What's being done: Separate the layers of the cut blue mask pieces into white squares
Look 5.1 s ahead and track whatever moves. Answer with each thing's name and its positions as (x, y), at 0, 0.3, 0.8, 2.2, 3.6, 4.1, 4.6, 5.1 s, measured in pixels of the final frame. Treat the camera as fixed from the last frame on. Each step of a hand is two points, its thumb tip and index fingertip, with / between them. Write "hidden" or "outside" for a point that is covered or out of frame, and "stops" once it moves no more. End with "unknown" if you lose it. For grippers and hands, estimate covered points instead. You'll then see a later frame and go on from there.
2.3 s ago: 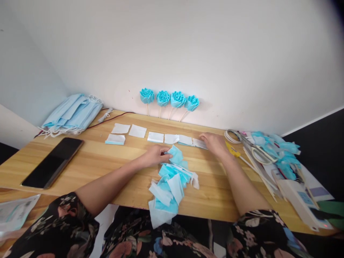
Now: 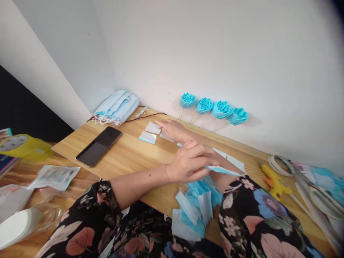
blue and white mask piece: (223, 171) (201, 139) (215, 155) (212, 157) (210, 169) (172, 147) (165, 144) (167, 147)
left hand: (211, 170)/(219, 167) (200, 140)/(196, 149) (207, 152)/(195, 157) (207, 158)/(205, 147) (202, 164)/(202, 156) (168, 140)/(168, 142) (166, 138)/(163, 140) (162, 142)/(167, 143)
right hand: (162, 128)/(155, 123) (210, 123)/(193, 129) (219, 153)/(217, 157) (214, 162)/(217, 147) (215, 164)/(217, 146) (227, 158)/(233, 143) (225, 158)/(227, 144) (222, 156)/(221, 143)

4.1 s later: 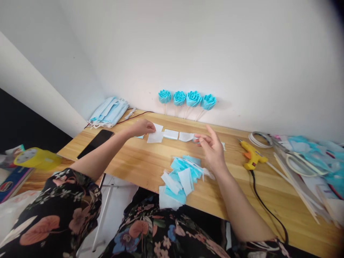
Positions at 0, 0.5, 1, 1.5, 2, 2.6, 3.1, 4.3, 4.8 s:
blue and white mask piece: hidden hidden hidden hidden hidden hidden hidden (203, 168) (212, 142)
bunch of cut blue mask pieces: (187, 168) (187, 168) (187, 168) (187, 168) (187, 168) (187, 168) (196, 163) (191, 159) (195, 166)
left hand: (152, 132)/(153, 134) (152, 131)/(151, 134) (149, 135)/(155, 136) (149, 141)/(155, 142) (148, 139)/(157, 138) (171, 146)/(177, 149) (192, 165)/(191, 167) (187, 150)/(196, 149) (195, 167)/(199, 171)
right hand: (201, 138)/(206, 125) (199, 138)/(202, 127) (197, 137)/(197, 127) (164, 133)/(158, 131) (167, 127)/(159, 125) (208, 157)/(202, 156) (207, 155)/(207, 161) (211, 168)/(208, 167) (219, 144)/(217, 143)

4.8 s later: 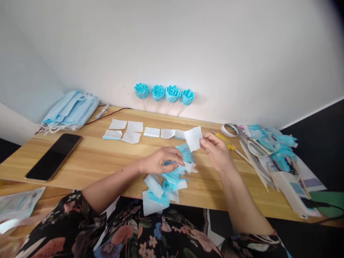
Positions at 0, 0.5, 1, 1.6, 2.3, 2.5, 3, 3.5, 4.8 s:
blue and white mask piece: (193, 138) (171, 143) (173, 143) (170, 135) (172, 139) (171, 140) (171, 140) (169, 141) (173, 143)
left hand: (179, 166)/(183, 169) (168, 143)/(170, 143) (167, 139)/(167, 141) (169, 140)/(168, 126) (170, 140)/(170, 130) (170, 140)/(169, 130) (168, 138)/(167, 129) (167, 138)/(167, 129) (168, 139)/(165, 142)
right hand: (200, 140)/(197, 138) (180, 142)/(174, 144) (182, 141)/(180, 141) (182, 140)/(183, 129) (175, 145)/(175, 133) (175, 145)/(174, 136) (178, 143)/(175, 133) (178, 144)/(175, 134) (180, 140)/(179, 141)

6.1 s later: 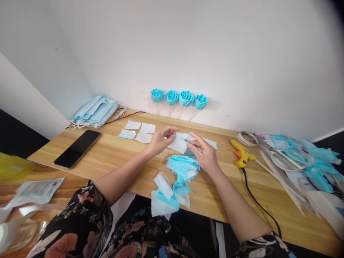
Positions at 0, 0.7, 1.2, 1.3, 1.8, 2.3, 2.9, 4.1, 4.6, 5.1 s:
blue and white mask piece: (179, 144) (166, 141) (158, 142) stops
blue and white mask piece: (182, 192) (182, 192) (182, 192) (182, 192) (182, 192) (181, 191) (224, 167) (180, 134) (183, 138) (187, 141)
bunch of cut blue mask pieces: (183, 167) (183, 167) (183, 167) (183, 167) (183, 167) (186, 166) (190, 164) (176, 159) (184, 170) (184, 170)
left hand: (175, 136)/(177, 130) (163, 133)/(165, 130) (158, 137)/(162, 136) (158, 136)/(163, 133) (180, 144)/(185, 144) (187, 157)/(194, 157) (189, 184)/(198, 177) (176, 133)/(174, 138) (178, 135)/(176, 140) (181, 140)/(177, 145)
right hand: (189, 144)/(189, 132) (192, 141)/(191, 132) (194, 140)/(191, 133) (196, 139)/(194, 131) (205, 143)/(203, 148) (185, 206)/(182, 193) (229, 166)/(226, 165) (180, 155)/(175, 144) (190, 144)/(182, 145) (190, 140)/(190, 142)

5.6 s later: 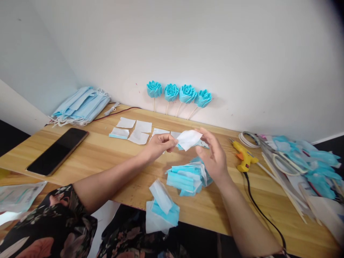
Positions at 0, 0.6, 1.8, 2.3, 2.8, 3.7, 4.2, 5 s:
blue and white mask piece: (189, 139) (188, 140) (182, 152) (181, 154) (179, 151) (179, 153) (184, 149) (181, 146)
left hand: (180, 141)/(172, 148) (180, 140)/(178, 137) (182, 145)/(176, 153) (183, 146)/(178, 151) (179, 141)/(174, 147) (183, 146)/(179, 151) (183, 144)/(178, 148) (179, 137)/(175, 143)
right hand: (195, 147)/(197, 131) (192, 144)/(190, 144) (188, 146)/(187, 147) (188, 147)/(186, 151) (192, 145)/(190, 143) (187, 148)/(184, 152) (191, 144)/(190, 150) (191, 146)/(193, 134)

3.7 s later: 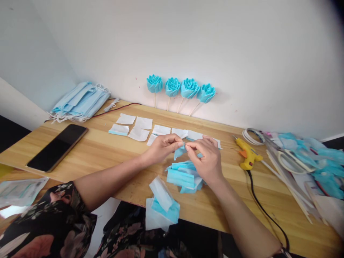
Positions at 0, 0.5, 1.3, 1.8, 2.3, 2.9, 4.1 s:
blue and white mask piece: (180, 150) (185, 146) (182, 142) (183, 142) (182, 143) (180, 148) (182, 147)
left hand: (185, 143)/(180, 148) (184, 141)/(179, 145) (180, 134)/(176, 140) (176, 131)/(174, 137) (181, 138)/(178, 126) (181, 142)/(178, 146) (183, 140)/(181, 144)
right hand: (188, 145)/(185, 149) (193, 141)/(192, 147) (192, 143)/(195, 131) (190, 142)/(189, 136) (189, 144)/(188, 137) (189, 144)/(188, 146) (191, 143)/(189, 147)

